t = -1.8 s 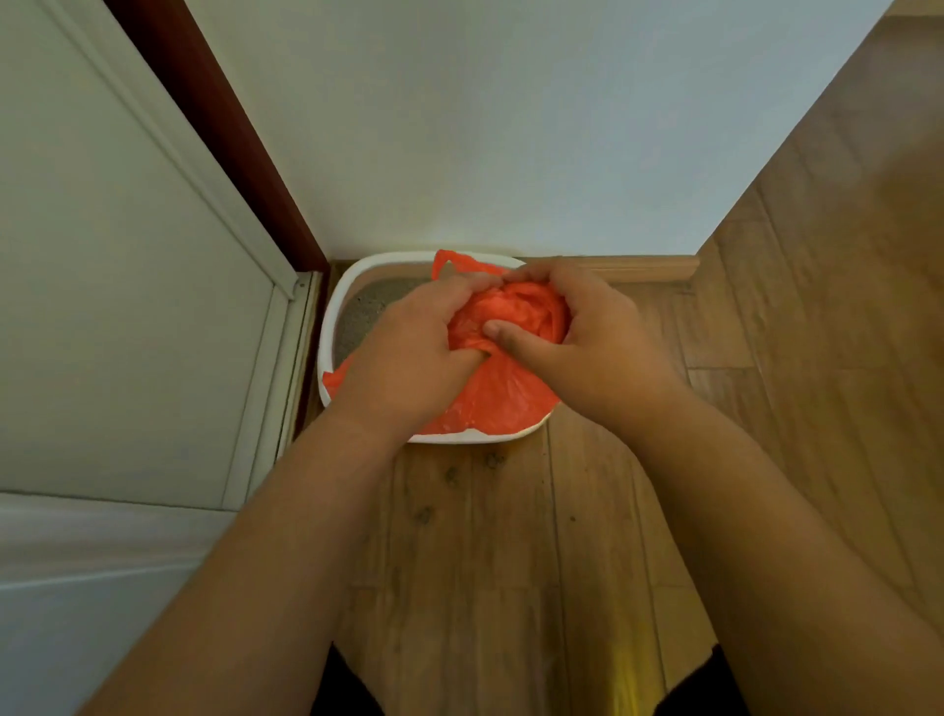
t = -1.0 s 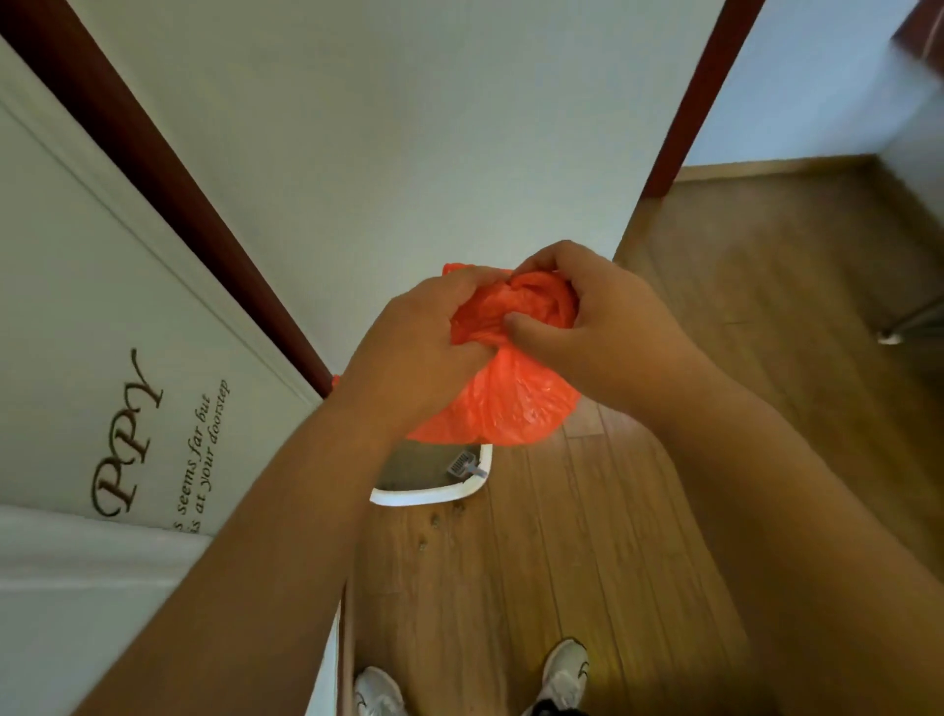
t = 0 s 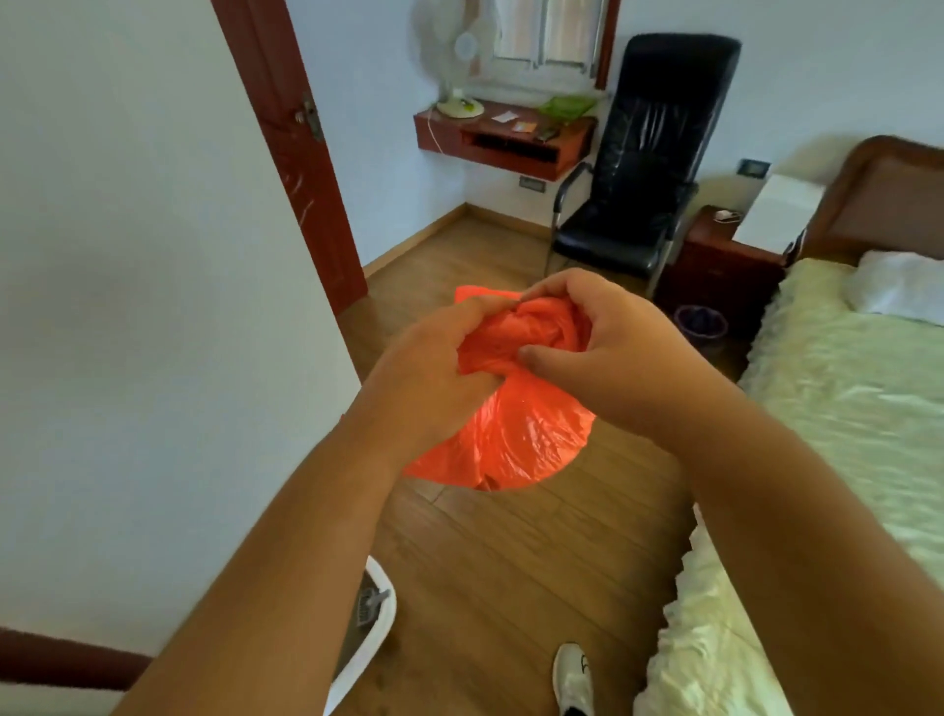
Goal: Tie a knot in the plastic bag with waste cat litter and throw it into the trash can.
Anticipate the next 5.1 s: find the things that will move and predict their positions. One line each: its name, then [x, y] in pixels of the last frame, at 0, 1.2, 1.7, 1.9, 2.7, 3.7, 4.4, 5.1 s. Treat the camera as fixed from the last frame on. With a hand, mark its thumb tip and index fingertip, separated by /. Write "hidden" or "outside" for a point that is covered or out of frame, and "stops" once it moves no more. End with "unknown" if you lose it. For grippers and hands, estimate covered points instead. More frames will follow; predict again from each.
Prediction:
red plastic bag of waste litter: [512, 399] [702, 264] [701, 203] [716, 193] [801, 144] [808, 117] [797, 160] [729, 260]
left hand: [504, 363]/[519, 294] [690, 261]/[716, 217] [699, 213]/[735, 179] [712, 204]/[748, 169] [807, 152]/[817, 126] [815, 117]/[828, 106] [794, 161]/[803, 154] [722, 262]/[727, 259]
right hand: [517, 348]/[522, 296] [708, 242]/[728, 213] [717, 194]/[743, 174] [731, 184]/[756, 166] [805, 142]/[816, 127] [822, 112]/[834, 99] [802, 157]/[808, 150] [735, 258]/[739, 252]

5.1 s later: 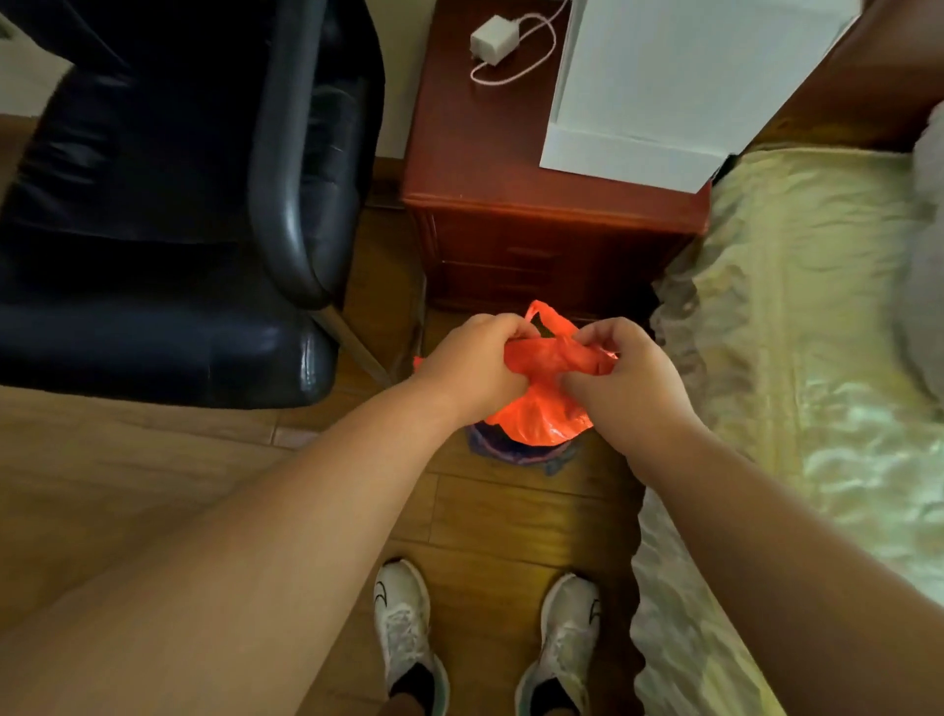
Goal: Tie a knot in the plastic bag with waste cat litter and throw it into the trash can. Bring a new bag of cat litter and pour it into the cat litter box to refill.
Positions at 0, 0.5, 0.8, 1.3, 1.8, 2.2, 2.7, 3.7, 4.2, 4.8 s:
red plastic bag of waste litter: [543, 384] [513, 384] [535, 386] [536, 387] [528, 384] [526, 401] [526, 401] [526, 401] hidden hidden
left hand: [521, 379]/[537, 338] [496, 400]/[475, 372] [517, 386]/[521, 387] [530, 391]/[537, 370] [526, 412]/[525, 398] [565, 307]/[549, 289] unknown
right hand: [564, 376]/[572, 343] [541, 382]/[541, 357] [555, 374]/[559, 351] [539, 399]/[534, 375] [540, 417]/[532, 416] [581, 319]/[601, 315] unknown

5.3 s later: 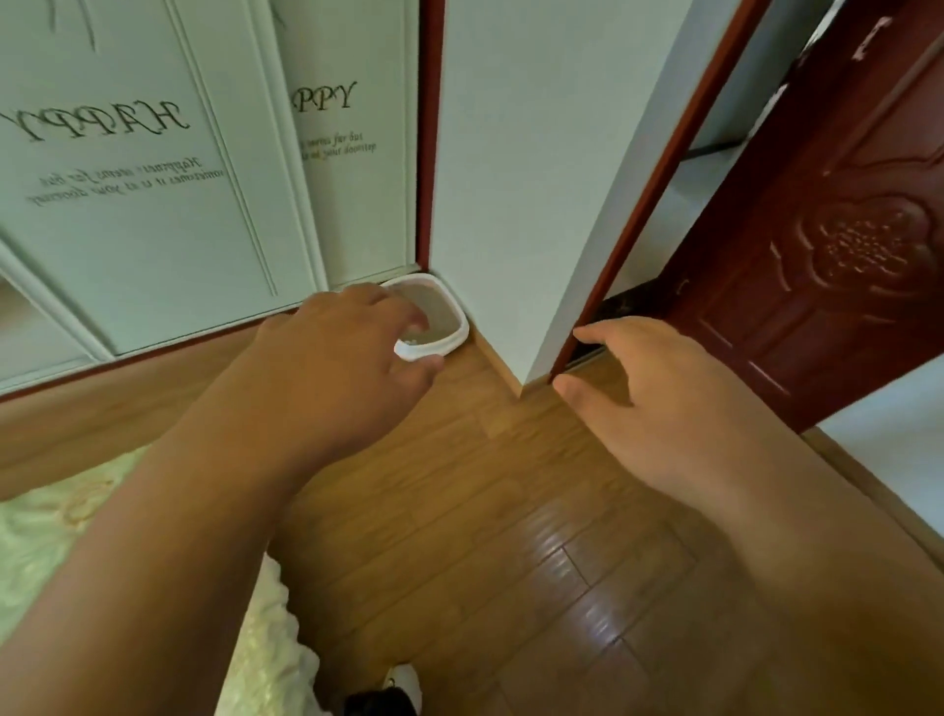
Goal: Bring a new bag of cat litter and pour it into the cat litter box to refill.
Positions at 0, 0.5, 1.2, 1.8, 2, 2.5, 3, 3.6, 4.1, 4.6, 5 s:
left hand: [449, 348]/[433, 317] [355, 292]/[335, 277] [306, 215]/[277, 207] [58, 106]/[27, 92] outside outside outside outside outside outside unknown
right hand: [558, 368]/[574, 312] [420, 282]/[423, 247] [364, 190]/[351, 169] [145, 100]/[135, 77] [76, 81]/[64, 58] outside outside outside outside outside outside

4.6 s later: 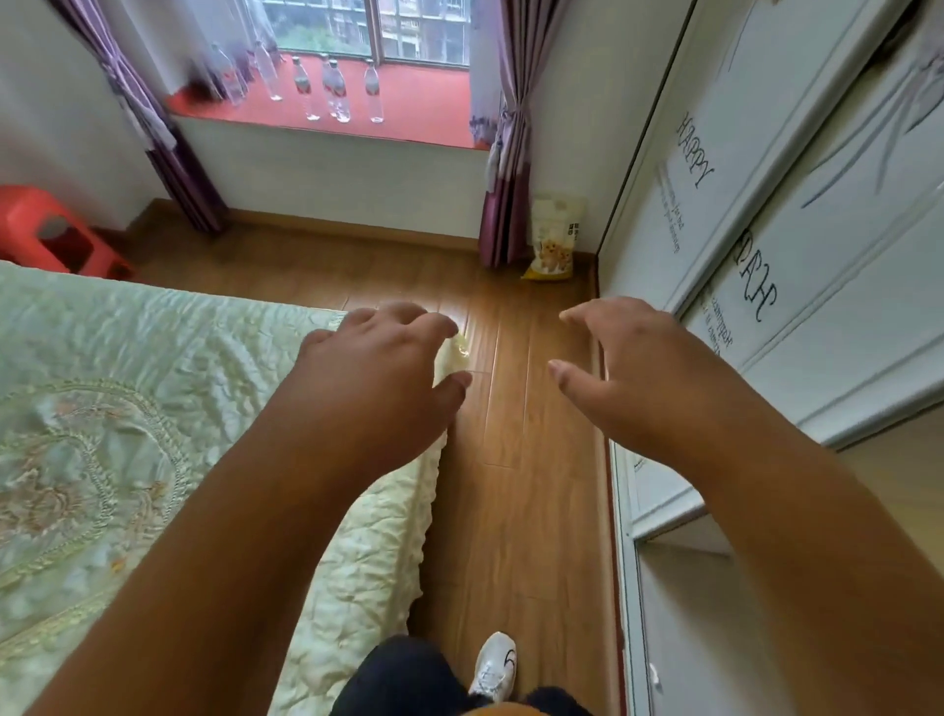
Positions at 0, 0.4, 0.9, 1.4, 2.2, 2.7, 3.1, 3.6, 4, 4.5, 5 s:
left hand: [477, 362]/[461, 311] [520, 221]/[509, 197] [507, 96]/[503, 88] [512, 60]/[507, 57] [540, 53]/[539, 54] [550, 75]/[549, 77] [556, 132]/[554, 133] [547, 201]/[544, 195] [542, 214]/[542, 205] [541, 215]/[545, 205] [552, 191]/[551, 196]
right hand: [546, 359]/[561, 304] [582, 231]/[590, 202] [550, 110]/[560, 95] [548, 68]/[554, 58] [574, 56]/[580, 54] [573, 80]/[581, 77] [571, 135]/[578, 133] [559, 191]/[562, 186] [560, 210]/[562, 201] [561, 215]/[563, 219] [570, 191]/[573, 192]

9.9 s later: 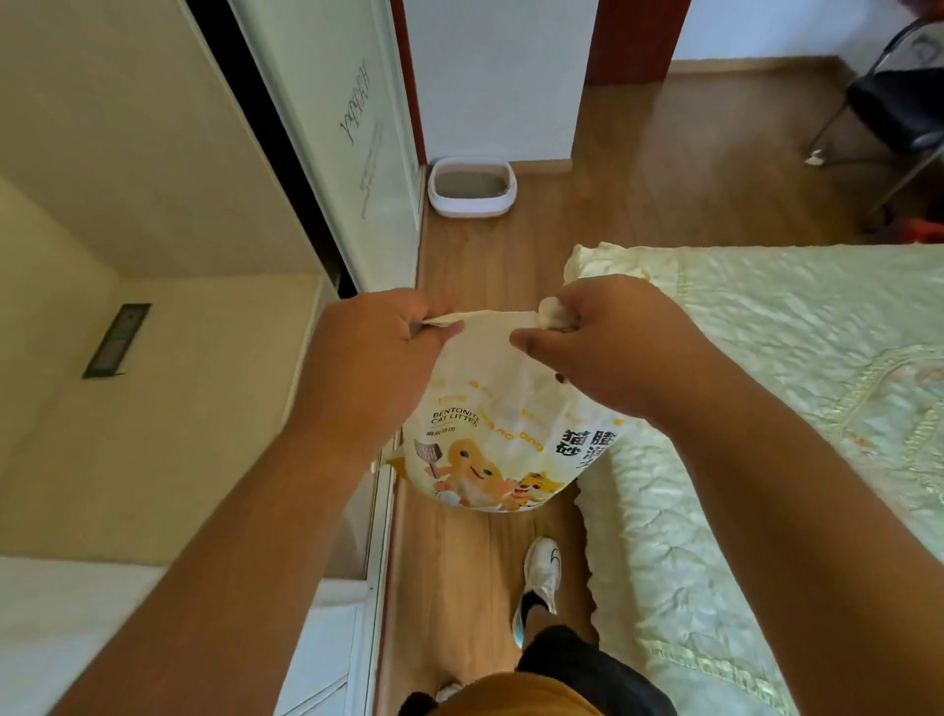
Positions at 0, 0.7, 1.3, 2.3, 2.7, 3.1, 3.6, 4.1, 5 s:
cream and yellow cat litter bag: [501, 416] [534, 180] [478, 90] [481, 23] [481, 10] [490, 11] [502, 39] [504, 100] [500, 171]
left hand: [451, 313]/[457, 301] [496, 117]/[496, 117] [462, 48]/[466, 50] [462, 1]/[466, 2] outside outside [490, 31]/[492, 34] [494, 95]/[496, 97] [491, 153]/[492, 156]
right hand: [515, 328]/[570, 351] [543, 121]/[579, 133] [493, 57]/[512, 65] outside/[498, 9] outside outside/[506, 3] [509, 30]/[517, 36] [511, 96]/[517, 101] [503, 155]/[509, 158]

